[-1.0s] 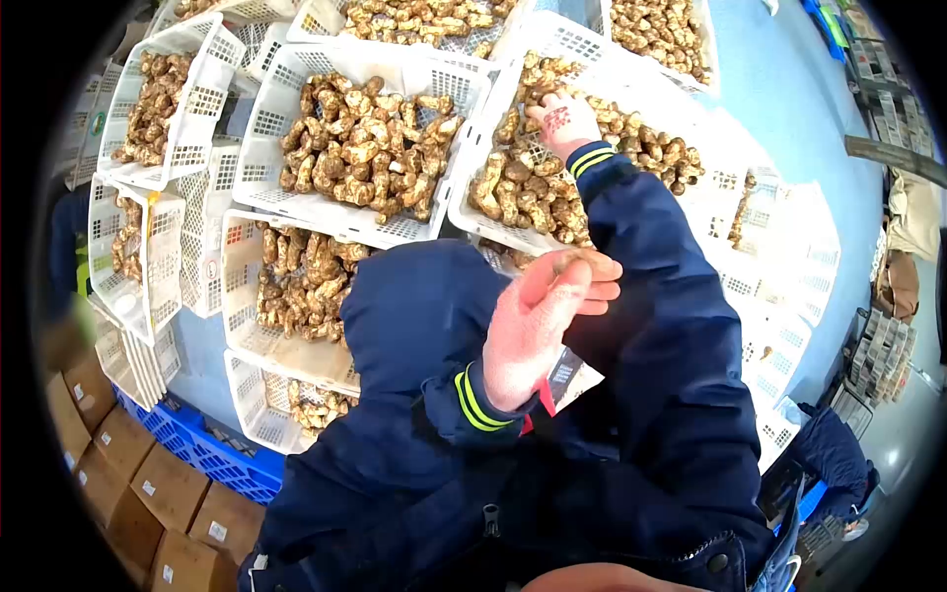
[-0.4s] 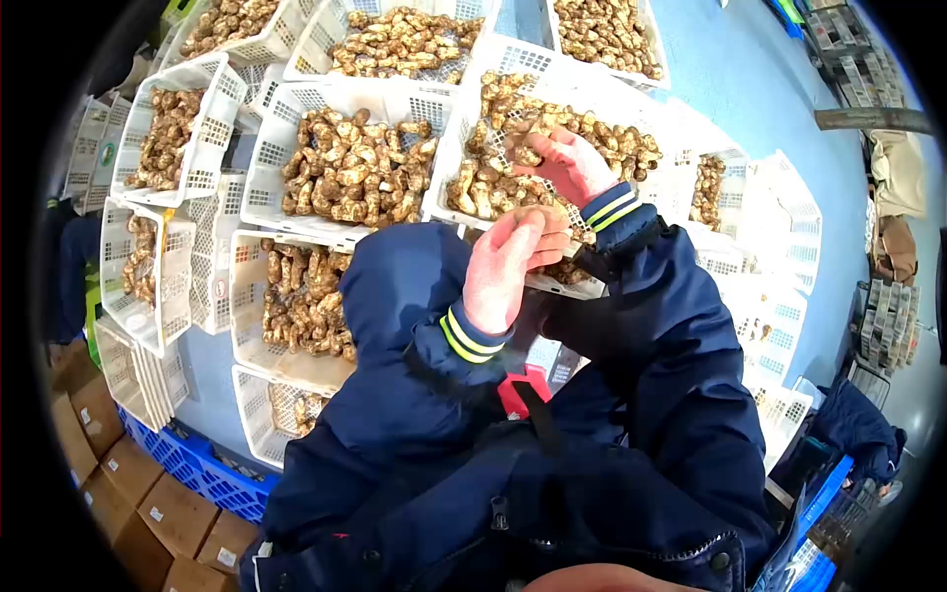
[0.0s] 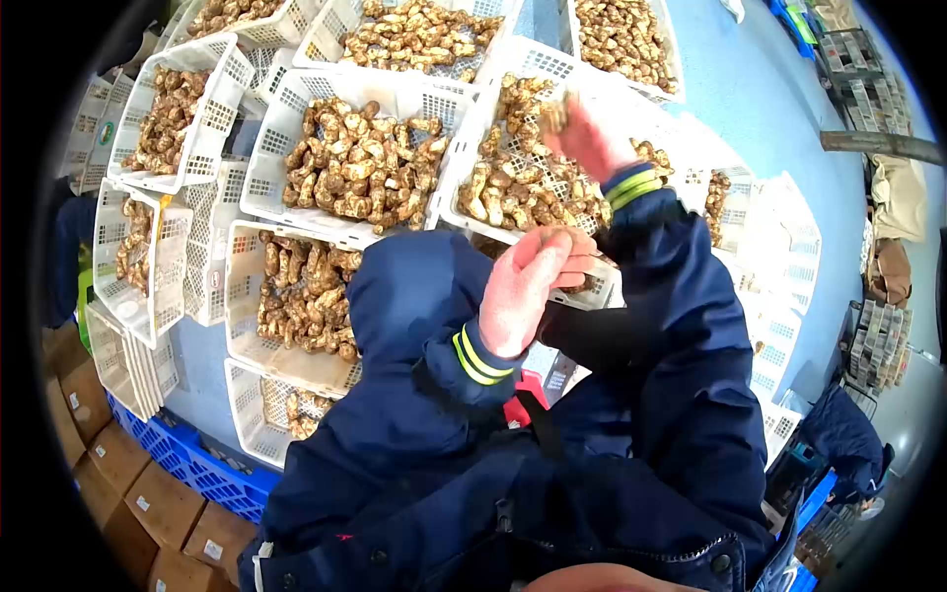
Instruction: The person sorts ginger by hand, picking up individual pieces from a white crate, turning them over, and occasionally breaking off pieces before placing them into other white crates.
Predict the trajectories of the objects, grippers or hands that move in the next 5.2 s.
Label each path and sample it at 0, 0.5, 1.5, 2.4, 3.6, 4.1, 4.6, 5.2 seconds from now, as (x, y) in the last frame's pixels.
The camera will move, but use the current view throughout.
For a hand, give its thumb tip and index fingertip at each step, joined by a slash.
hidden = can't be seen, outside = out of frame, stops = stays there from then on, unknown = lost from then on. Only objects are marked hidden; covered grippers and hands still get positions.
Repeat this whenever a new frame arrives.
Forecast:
brown ginger-like piece with a rounded cap: hidden hidden hidden (649, 261) (612, 265) (611, 276) (610, 259) (611, 262)
left hand: (558, 234)/(579, 232) (552, 224)/(579, 227) (556, 225)/(576, 222) (595, 269)/(601, 243) (582, 230)/(606, 250) (590, 236)/(606, 278) (581, 245)/(600, 280) (584, 240)/(614, 249)
right hand: (569, 104)/(553, 106) (524, 108)/(531, 108) (525, 119)/(526, 122) (642, 291)/(648, 239) (633, 296)/(631, 246) (656, 282)/(642, 245) (625, 298)/(629, 239) (636, 283)/(634, 241)

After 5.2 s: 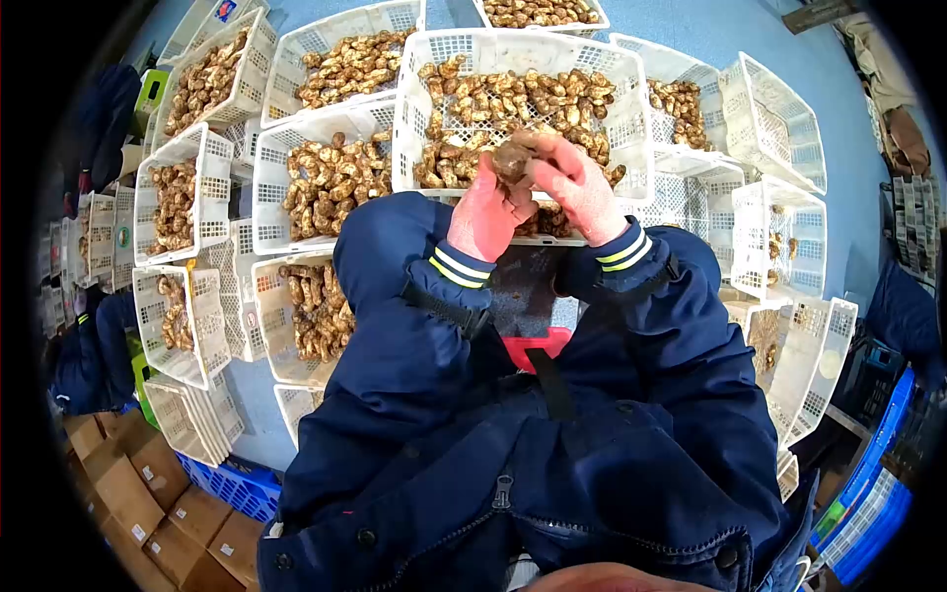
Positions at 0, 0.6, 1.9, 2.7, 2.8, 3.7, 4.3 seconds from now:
brown ginger-like piece with a rounded cap: (512, 163) (529, 176) (718, 139) hidden hidden hidden hidden
left hand: (482, 155)/(519, 154) (498, 159)/(528, 167) (495, 163)/(528, 177) (503, 167)/(533, 178) (496, 165)/(527, 174) (495, 165)/(525, 169) (501, 163)/(533, 176)
right hand: (532, 168)/(522, 135) (547, 158)/(530, 151) (717, 160)/(713, 121) (610, 100)/(606, 101) (589, 111)/(590, 113) (576, 89)/(576, 94) (565, 111)/(565, 96)

